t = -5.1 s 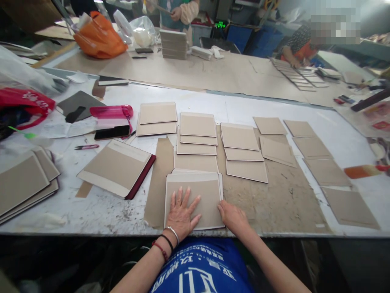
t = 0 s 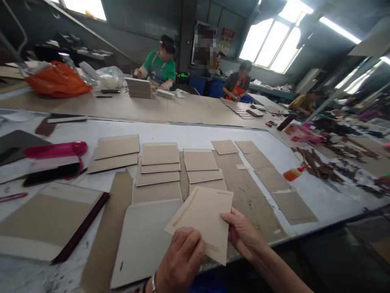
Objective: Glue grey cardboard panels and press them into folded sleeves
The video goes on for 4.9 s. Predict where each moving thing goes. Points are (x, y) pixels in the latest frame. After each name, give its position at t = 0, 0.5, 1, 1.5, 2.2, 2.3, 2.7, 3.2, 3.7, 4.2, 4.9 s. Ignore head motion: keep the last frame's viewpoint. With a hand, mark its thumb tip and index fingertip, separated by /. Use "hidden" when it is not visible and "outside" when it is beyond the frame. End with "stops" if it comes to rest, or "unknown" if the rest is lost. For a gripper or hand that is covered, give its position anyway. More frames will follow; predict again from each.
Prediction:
grey cardboard panel: (201, 220) (154, 248) (163, 250) (141, 247) (149, 241) stops
left hand: (201, 253)/(207, 245) outside unknown
right hand: (219, 214)/(217, 208) (185, 228)/(184, 219) (173, 236)/(174, 232) (178, 240)/(179, 246) (180, 238)/(182, 236) stops

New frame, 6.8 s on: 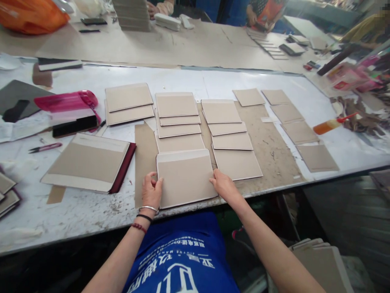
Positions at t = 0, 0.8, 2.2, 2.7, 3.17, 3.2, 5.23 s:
grey cardboard panel: (186, 181) (184, 181) (187, 179) (193, 183) (248, 188) (252, 187) (222, 106)
pale folded sleeve: (186, 177) (186, 177) (186, 175) (193, 178) (249, 183) (253, 183) (221, 104)
right hand: (211, 180)/(213, 178) (189, 178)/(191, 162) (215, 174)/(211, 169) (223, 175)/(221, 169) (276, 185)/(266, 184) (280, 185)/(270, 184) unknown

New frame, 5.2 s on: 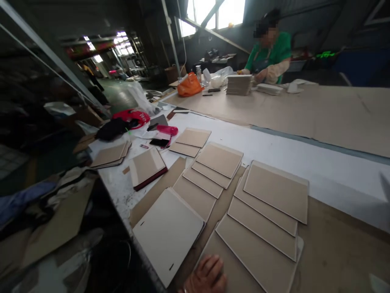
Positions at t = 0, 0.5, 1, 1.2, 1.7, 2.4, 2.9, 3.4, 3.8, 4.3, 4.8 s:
grey cardboard panel: hidden hidden (169, 228) (163, 229) stops
left hand: (221, 285)/(225, 276) (179, 258)/(192, 244) (137, 218)/(141, 221) (135, 219)/(137, 222) (137, 223)/(134, 226) stops

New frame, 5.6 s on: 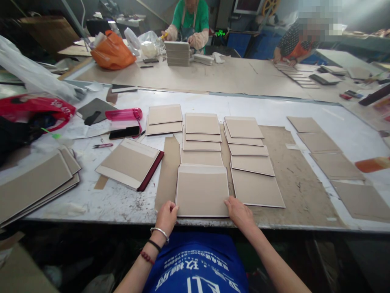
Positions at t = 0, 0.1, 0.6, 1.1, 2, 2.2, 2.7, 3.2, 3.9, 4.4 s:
left hand: (176, 206)/(176, 211) (177, 206)/(176, 211) (178, 206)/(176, 212) (177, 207)/(183, 197) (180, 215)/(184, 197) (181, 215)/(185, 197) (199, 194)/(194, 192) (202, 196)/(201, 180) (200, 194)/(201, 177) (184, 194)/(176, 189)
right hand: (227, 201)/(229, 205) (227, 202)/(229, 206) (228, 202)/(229, 206) (228, 202)/(229, 206) (227, 202)/(228, 206) (228, 202)/(228, 205) (227, 202)/(228, 205) (221, 192)/(224, 187) (209, 190)/(207, 175) (225, 194)/(226, 186)

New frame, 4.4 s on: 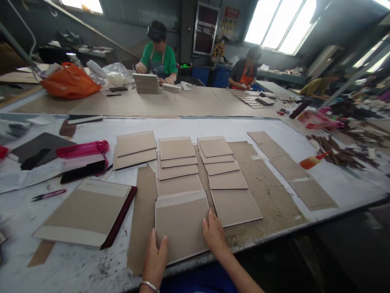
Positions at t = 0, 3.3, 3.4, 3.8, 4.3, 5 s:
grey cardboard panel: (182, 230) (215, 142) stops
grey cardboard panel: (312, 195) (312, 195) (312, 193) (333, 190) (281, 203) (183, 227)
pale folded sleeve: (182, 225) (215, 141) stops
right hand: (207, 221)/(207, 210) (307, 198)/(315, 196) (305, 199)/(308, 198) (361, 204)/(353, 203) unknown

